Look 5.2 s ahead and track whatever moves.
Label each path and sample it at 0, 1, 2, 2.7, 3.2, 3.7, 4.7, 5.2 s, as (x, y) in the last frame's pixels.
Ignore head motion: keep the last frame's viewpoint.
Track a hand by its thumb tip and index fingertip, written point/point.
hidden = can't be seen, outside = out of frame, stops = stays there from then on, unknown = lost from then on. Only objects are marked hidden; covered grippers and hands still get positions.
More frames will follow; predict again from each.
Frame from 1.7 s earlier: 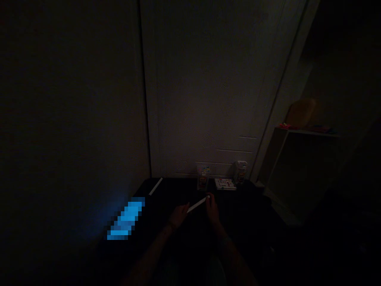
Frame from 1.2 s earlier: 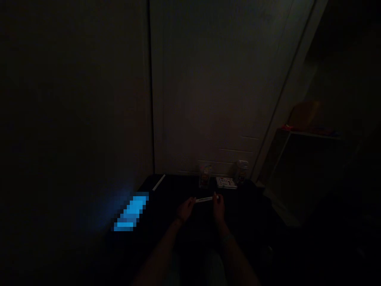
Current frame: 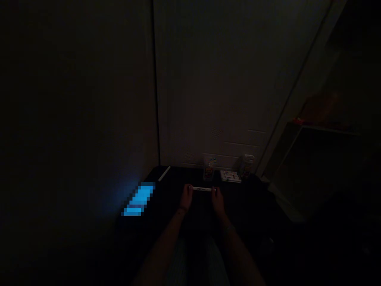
right hand: (214, 189)/(212, 191) (213, 190)/(214, 184) (209, 191)/(214, 183) (210, 191)/(213, 184) (213, 190)/(213, 185) stops

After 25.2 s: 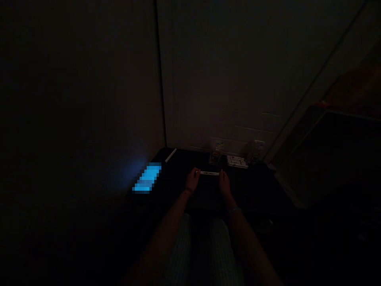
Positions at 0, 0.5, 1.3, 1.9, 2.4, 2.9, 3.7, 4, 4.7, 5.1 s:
white marker pen: (209, 173) (209, 173) (211, 175) (207, 174) (209, 174) (209, 173) (201, 171) (201, 170) (205, 171) (202, 172)

